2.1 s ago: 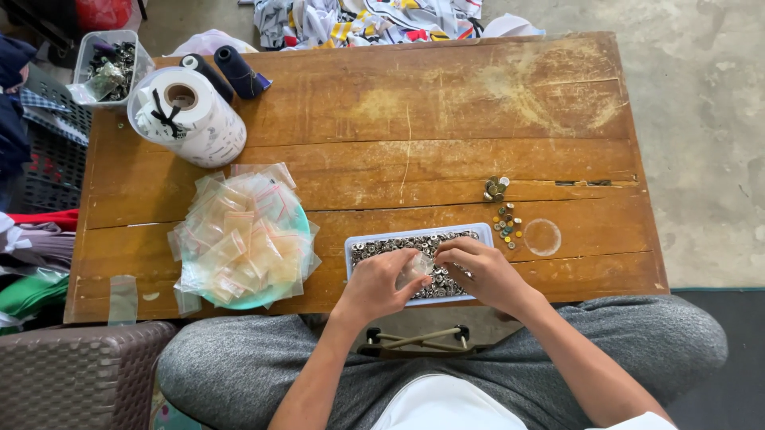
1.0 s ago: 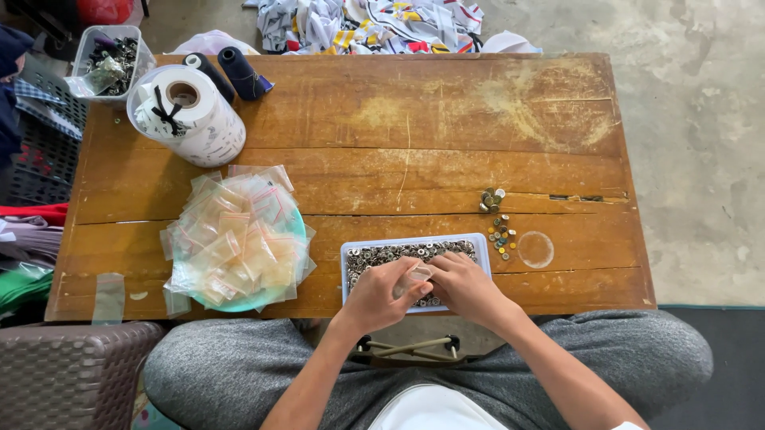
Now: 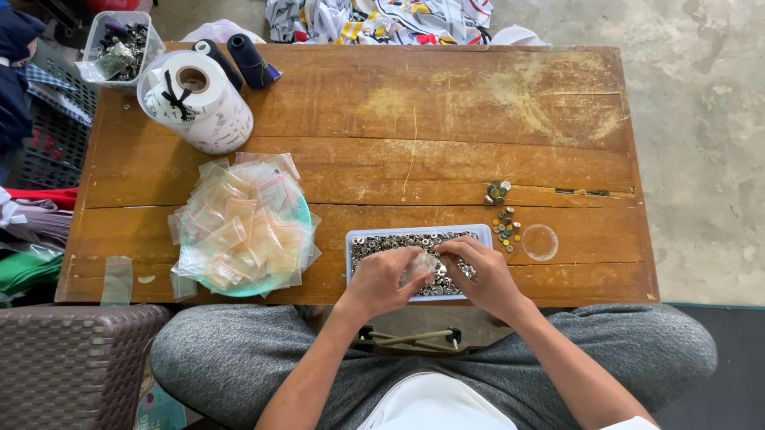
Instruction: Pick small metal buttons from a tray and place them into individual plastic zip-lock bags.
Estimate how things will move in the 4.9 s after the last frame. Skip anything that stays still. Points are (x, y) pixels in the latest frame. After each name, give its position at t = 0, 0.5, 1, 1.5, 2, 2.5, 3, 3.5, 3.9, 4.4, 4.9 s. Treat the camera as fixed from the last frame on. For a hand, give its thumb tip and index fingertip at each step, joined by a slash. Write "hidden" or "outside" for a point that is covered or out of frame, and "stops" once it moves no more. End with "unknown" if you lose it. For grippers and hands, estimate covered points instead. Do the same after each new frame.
right hand: (445, 258)/(437, 252) (442, 264)/(441, 252) (436, 267)/(428, 261) (425, 282)/(422, 265) (430, 269)/(427, 268) (433, 264)/(430, 263) (438, 259)/(432, 258) (439, 255)/(428, 251) (427, 276)/(422, 269) (437, 261)/(428, 261) (441, 259)/(434, 255)

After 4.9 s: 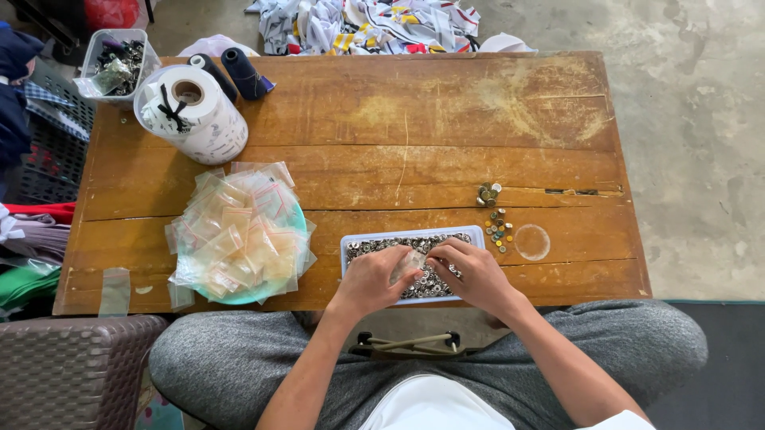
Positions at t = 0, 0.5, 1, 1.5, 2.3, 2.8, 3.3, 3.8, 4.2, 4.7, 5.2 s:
right hand: (434, 261)/(427, 257) (433, 261)/(424, 257) (433, 263)/(422, 260) (431, 264)/(423, 258) (428, 267)/(426, 260) (425, 270)/(424, 266) (430, 259)/(424, 258) (423, 283)/(414, 258) (426, 279)/(418, 265) (429, 265)/(419, 254) (428, 257)/(430, 259)

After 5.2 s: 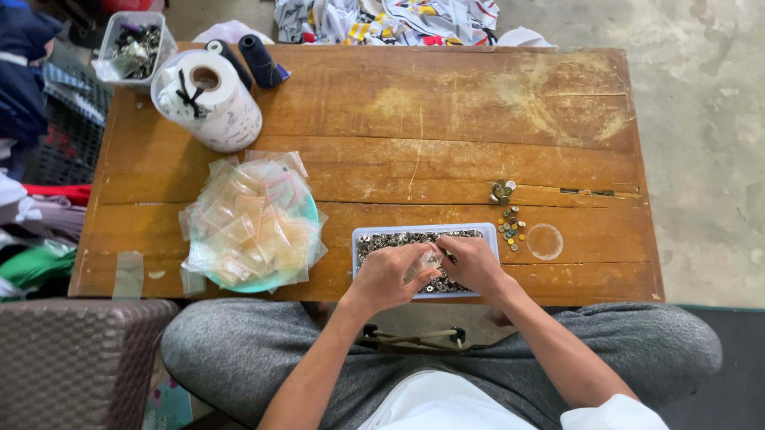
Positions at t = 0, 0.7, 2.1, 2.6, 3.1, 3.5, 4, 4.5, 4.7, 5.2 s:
right hand: (438, 252)/(440, 253) (439, 243)/(448, 253) (426, 282)/(432, 251) (433, 280)/(425, 254) (439, 269)/(434, 255) (431, 267)/(437, 256) (425, 268)/(437, 256) (426, 268)/(436, 260) stops

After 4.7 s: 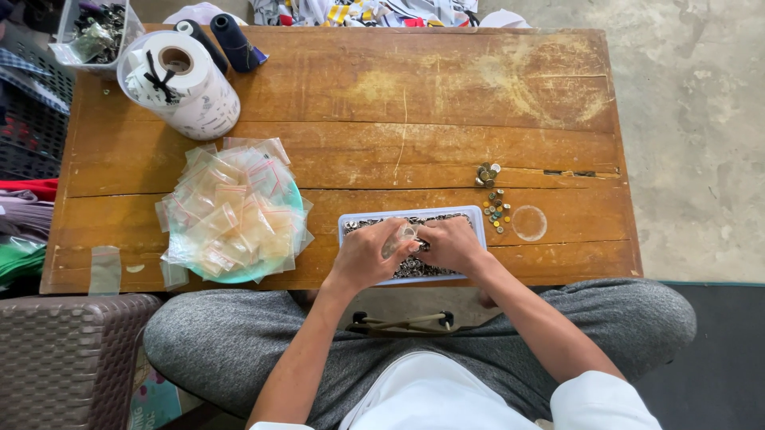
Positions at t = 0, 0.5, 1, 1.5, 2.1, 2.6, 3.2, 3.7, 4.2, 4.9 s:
small clear zip-lock bag: (400, 239) (402, 239) (403, 240) (404, 240) (405, 243) (410, 246) (411, 248) (409, 251) (411, 254) (401, 239)
left hand: (416, 246)/(408, 230) (416, 245)/(408, 229) (417, 246)/(410, 229) (418, 247)/(411, 230) (418, 249)/(411, 230) (422, 255)/(415, 235) (427, 256)/(420, 236) (426, 257)/(413, 245) (428, 262)/(419, 247) (416, 244)/(407, 232)
right hand: (413, 250)/(424, 244) (418, 249)/(422, 240) (422, 234)/(420, 234) (422, 224)/(416, 222) (427, 234)/(415, 219) (438, 237)/(412, 212) (430, 240)/(411, 208) (421, 250)/(403, 218) (427, 251)/(406, 201) (421, 242)/(418, 241)

